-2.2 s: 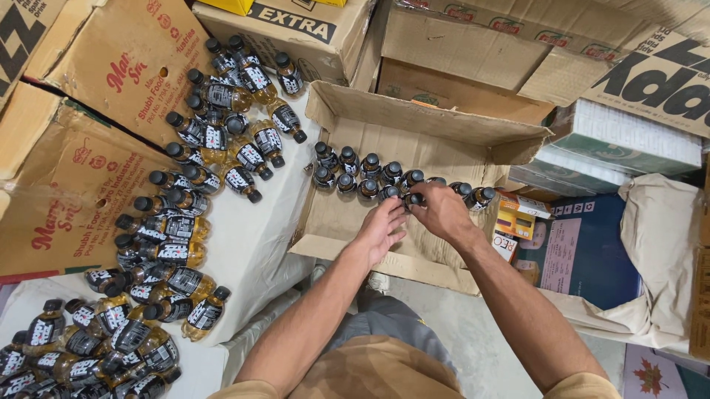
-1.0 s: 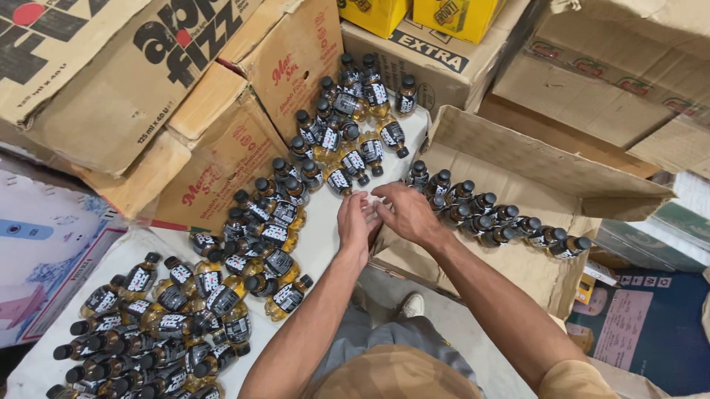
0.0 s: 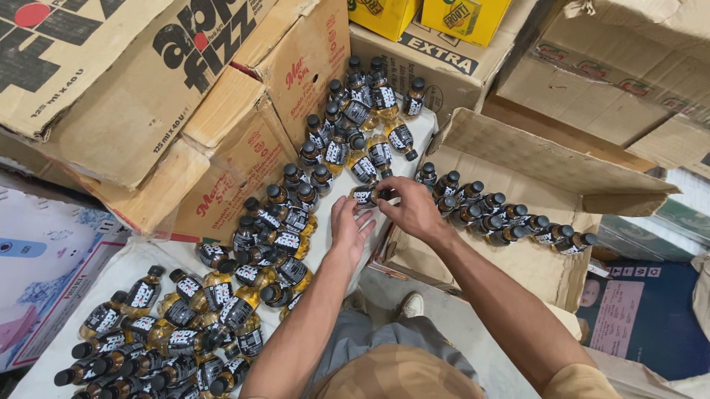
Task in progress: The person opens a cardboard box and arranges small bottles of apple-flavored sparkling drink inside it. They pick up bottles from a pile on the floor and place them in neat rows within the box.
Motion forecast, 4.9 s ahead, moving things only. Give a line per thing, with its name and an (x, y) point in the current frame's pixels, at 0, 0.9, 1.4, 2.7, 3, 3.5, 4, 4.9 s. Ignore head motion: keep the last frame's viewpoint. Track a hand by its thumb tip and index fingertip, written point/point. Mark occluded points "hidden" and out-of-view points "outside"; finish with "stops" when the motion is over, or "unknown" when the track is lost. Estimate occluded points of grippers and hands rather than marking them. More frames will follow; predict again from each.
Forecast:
small black-capped Appy Fizz bottle: (365, 197) (508, 215) (560, 251) (532, 243) stops
small black-capped Appy Fizz bottle: (363, 168) (363, 168) (363, 168) (363, 168) (363, 168) (363, 168) (363, 168) (378, 188)
left hand: (355, 199)/(344, 196) (499, 214)/(492, 207) (523, 232)/(516, 239) (521, 237)/(508, 237) (519, 232)/(511, 228) (431, 201)/(431, 197) (371, 184)/(370, 185) (364, 180)/(363, 192)
right hand: (380, 201)/(378, 187) (548, 220)/(550, 196) (587, 263)/(581, 240) (565, 243)/(562, 229) (550, 232)/(544, 218) (463, 208)/(457, 194) (386, 192)/(382, 174) (395, 196)/(398, 182)

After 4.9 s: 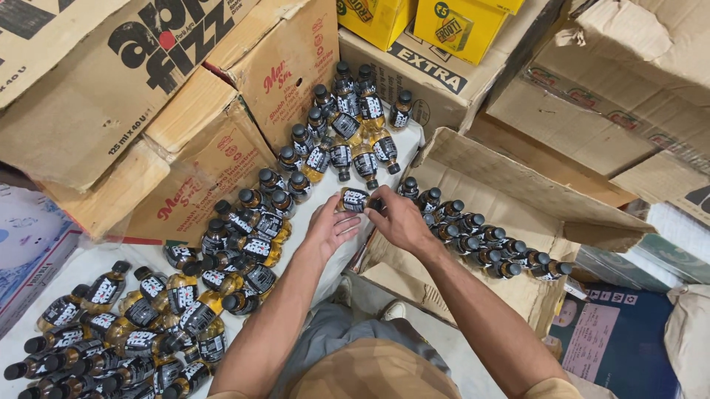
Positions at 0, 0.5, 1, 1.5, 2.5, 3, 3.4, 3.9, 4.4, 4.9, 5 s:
small black-capped Appy Fizz bottle: (355, 201) (406, 214) (500, 256) (552, 293) (530, 281) stops
left hand: (340, 192)/(339, 203) (395, 206)/(398, 215) (482, 252)/(479, 246) (526, 274)/(520, 275) (532, 277)/(516, 271) (524, 274)/(516, 270) (487, 247)/(488, 245) (394, 215)/(401, 211) (351, 178)/(350, 174) stops
right hand: (367, 213)/(373, 199) (430, 224)/(429, 202) (528, 259)/(528, 233) (586, 306)/(579, 278) (545, 294)/(538, 276) (563, 287)/(560, 267) (525, 268)/(519, 245) (419, 222)/(418, 203) (374, 190)/(367, 176) (367, 193)/(360, 179) (366, 193)/(360, 180)

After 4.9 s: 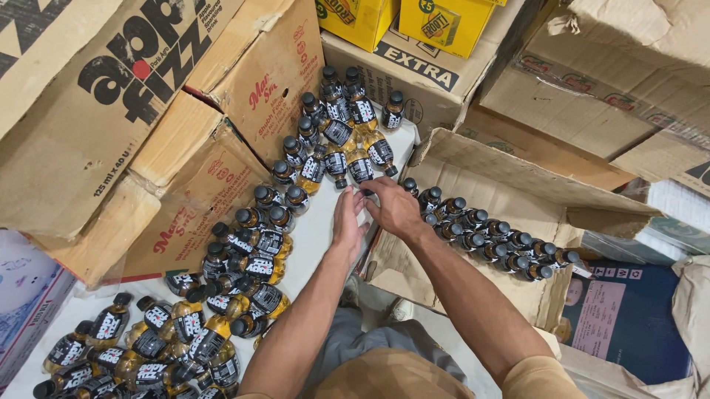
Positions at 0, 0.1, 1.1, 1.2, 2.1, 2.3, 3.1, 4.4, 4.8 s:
small black-capped Appy Fizz bottle: (361, 170) (361, 169) (434, 220) (450, 232) (571, 304) (569, 298) (558, 287) stops
left hand: (347, 187)/(348, 187) (346, 188)/(347, 186) (425, 215)/(427, 210) (442, 223)/(446, 219) (568, 280)/(554, 286) (583, 284)/(564, 288) (589, 284)/(565, 282) (500, 249)/(505, 247) (406, 220)/(411, 217)
right hand: (366, 202)/(357, 188) (365, 202)/(358, 189) (462, 231)/(462, 216) (491, 245)/(488, 218) (610, 316)/(609, 301) (600, 314)/(599, 297) (578, 304)/(575, 281) (519, 262)/(516, 249) (432, 226)/(426, 214)

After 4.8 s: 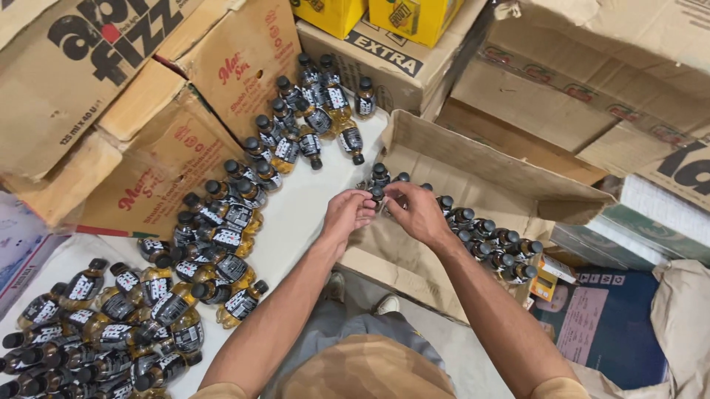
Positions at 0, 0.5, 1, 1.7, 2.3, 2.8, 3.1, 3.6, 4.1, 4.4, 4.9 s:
small black-capped Appy Fizz bottle: (351, 141) (350, 140) (353, 147) (360, 178) (370, 212) (364, 216) stops
left hand: (365, 196)/(371, 195) (335, 156)/(328, 150) (340, 160)/(338, 154) (340, 177)/(345, 173) (349, 191)/(359, 198) (349, 200)/(354, 203) (350, 199)/(354, 201) (345, 195)/(352, 195) (313, 175)/(307, 167) (295, 155)/(304, 156) (290, 154)/(299, 156)
right hand: (386, 201)/(383, 191) (349, 160)/(358, 152) (344, 164)/(358, 158) (361, 177)/(366, 171) (364, 210)/(372, 206) (363, 218)/(365, 208) (360, 218)/(360, 209) (358, 212)/(360, 199) (328, 179)/(328, 161) (302, 170)/(301, 157) (307, 173)/(302, 158)

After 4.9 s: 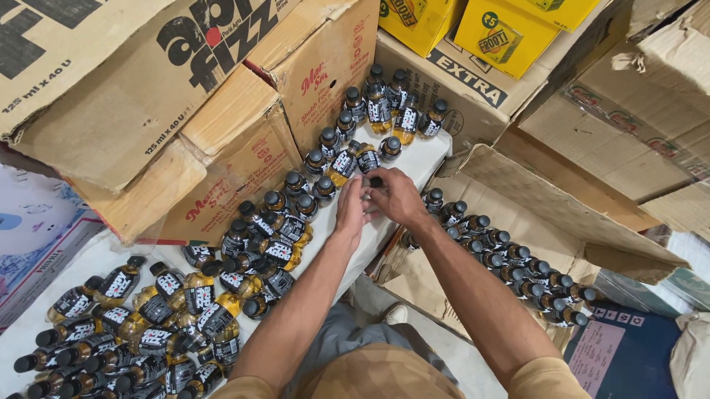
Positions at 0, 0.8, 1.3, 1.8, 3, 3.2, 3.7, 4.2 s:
small black-capped Appy Fizz bottle: (368, 163) (419, 215) (461, 254) (460, 276) (454, 273) (450, 268) (454, 279) (450, 278)
left hand: (359, 174)/(362, 174) (400, 209)/(401, 202) (441, 238)/(437, 233) (453, 251)/(443, 250) (433, 236)/(435, 241) (431, 237)/(433, 241) (433, 236)/(436, 239) (413, 227)/(418, 220)
right hand: (370, 193)/(365, 176) (419, 211)/(427, 201) (466, 252)/(475, 242) (446, 262)/(457, 253) (436, 265)/(439, 248) (434, 263)/(438, 248) (439, 271)/(439, 249) (427, 238)/(428, 222)

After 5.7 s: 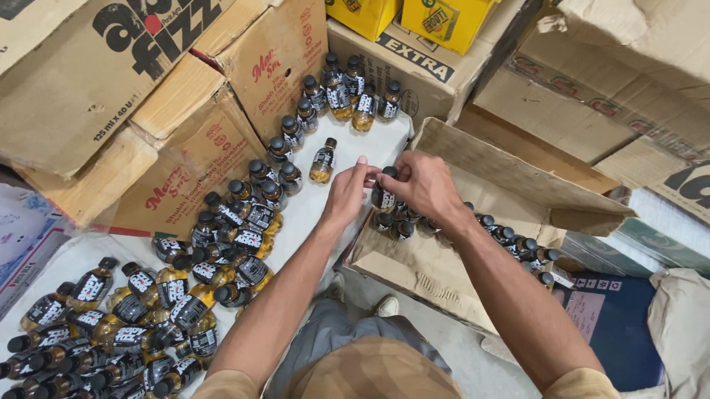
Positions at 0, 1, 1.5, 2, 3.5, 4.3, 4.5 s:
small black-capped Appy Fizz bottle: (384, 192) (430, 235) stops
small black-capped Appy Fizz bottle: (323, 161) (323, 161) (323, 161) (323, 161) (334, 158) (392, 185) (417, 198)
left hand: (361, 157)/(382, 171) (436, 212)/(436, 230) (432, 207)/(435, 223) (425, 193)/(432, 209) (335, 165)/(326, 148) (389, 195)/(386, 168) (413, 204)/(415, 180)
right hand: (383, 181)/(397, 178) (424, 238)/(436, 230) (423, 243)/(434, 235) (430, 226)/(438, 220) (336, 142)/(340, 143) (392, 179)/(397, 172) (421, 191)/(428, 185)

